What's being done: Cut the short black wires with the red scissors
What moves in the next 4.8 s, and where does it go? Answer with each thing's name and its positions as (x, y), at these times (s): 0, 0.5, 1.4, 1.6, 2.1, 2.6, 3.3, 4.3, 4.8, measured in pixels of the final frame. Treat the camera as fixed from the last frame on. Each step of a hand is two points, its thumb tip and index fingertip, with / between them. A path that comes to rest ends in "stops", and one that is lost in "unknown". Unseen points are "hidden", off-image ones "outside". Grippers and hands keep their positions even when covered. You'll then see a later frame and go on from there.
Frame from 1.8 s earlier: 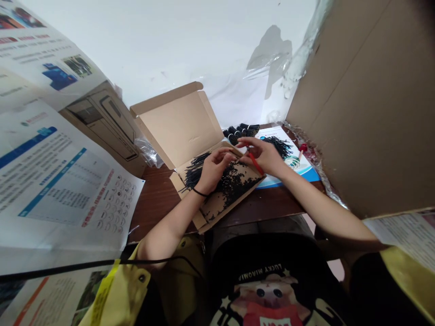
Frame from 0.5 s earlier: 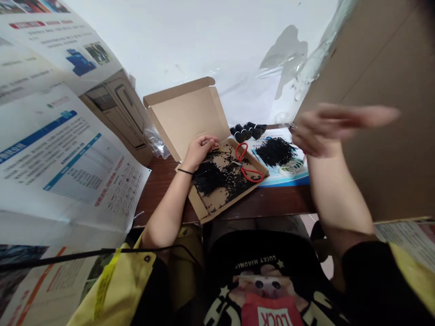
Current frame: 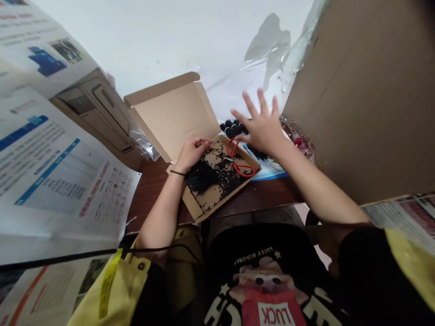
short black wire: hidden hidden hidden hidden (219, 147) (221, 149) (232, 157) (223, 151) (224, 151)
left hand: (210, 145)/(213, 146) (216, 160)/(215, 162) (215, 163)/(213, 167) (217, 159)/(214, 162) (221, 145)/(220, 149) (215, 142)/(216, 145) (232, 162)/(235, 162) (225, 149)/(226, 152) (225, 149)/(226, 152)
right hand: (236, 141)/(235, 122) (241, 169)/(223, 157) (242, 164)/(233, 158) (241, 164)/(233, 153) (230, 158)/(231, 156) stops

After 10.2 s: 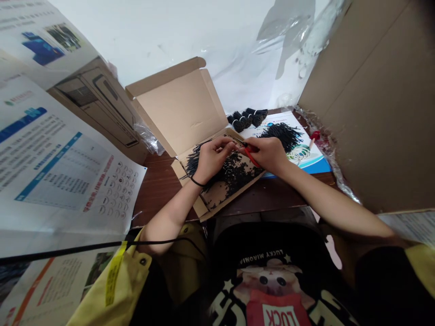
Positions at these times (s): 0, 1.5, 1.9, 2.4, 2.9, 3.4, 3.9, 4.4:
red-handled scissors: (248, 151) (248, 150) (254, 148) (254, 148) (278, 134) (273, 131) (270, 134) (262, 142)
short black wire: hidden hidden hidden hidden hidden hidden (226, 169) (226, 157)
left hand: (236, 143)/(236, 145) (237, 144)/(234, 144) (237, 143)/(240, 144) (237, 144)/(241, 144) (231, 156)/(226, 157) (228, 171)/(223, 165) (230, 170)/(226, 171) (229, 157)/(223, 160)
right hand: (239, 149)/(244, 149) (241, 148)/(245, 148) (239, 150)/(239, 144) (241, 150)/(240, 142) (280, 130)/(277, 125) (268, 129)/(268, 126) (262, 130)/(263, 129) (251, 139)/(251, 141)

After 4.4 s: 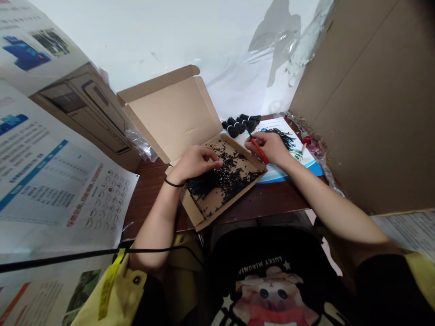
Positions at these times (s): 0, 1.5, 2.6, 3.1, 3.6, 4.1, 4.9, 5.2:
red-handled scissors: (257, 148) (250, 153) (243, 159) stops
short black wire: (222, 164) (236, 156) (230, 152) stops
left hand: (224, 163)/(219, 167) (236, 160)/(238, 159) (229, 151)/(232, 153) stops
right hand: (246, 145)/(246, 147) (237, 159)/(238, 153) (233, 157)/(236, 152) (232, 160)/(234, 153) (232, 160)/(236, 157) (234, 157)/(236, 154) stops

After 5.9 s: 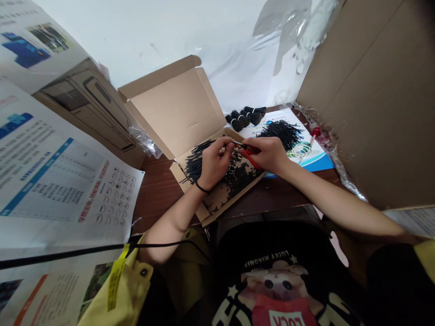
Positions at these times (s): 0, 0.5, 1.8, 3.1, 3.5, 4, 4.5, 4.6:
right hand: (240, 151)/(240, 148) (241, 149)/(244, 147) (240, 153)/(240, 148) (239, 153)/(234, 140) (243, 151)/(233, 138) (242, 150)/(236, 138) (238, 153)/(239, 147) (237, 153)/(238, 146)

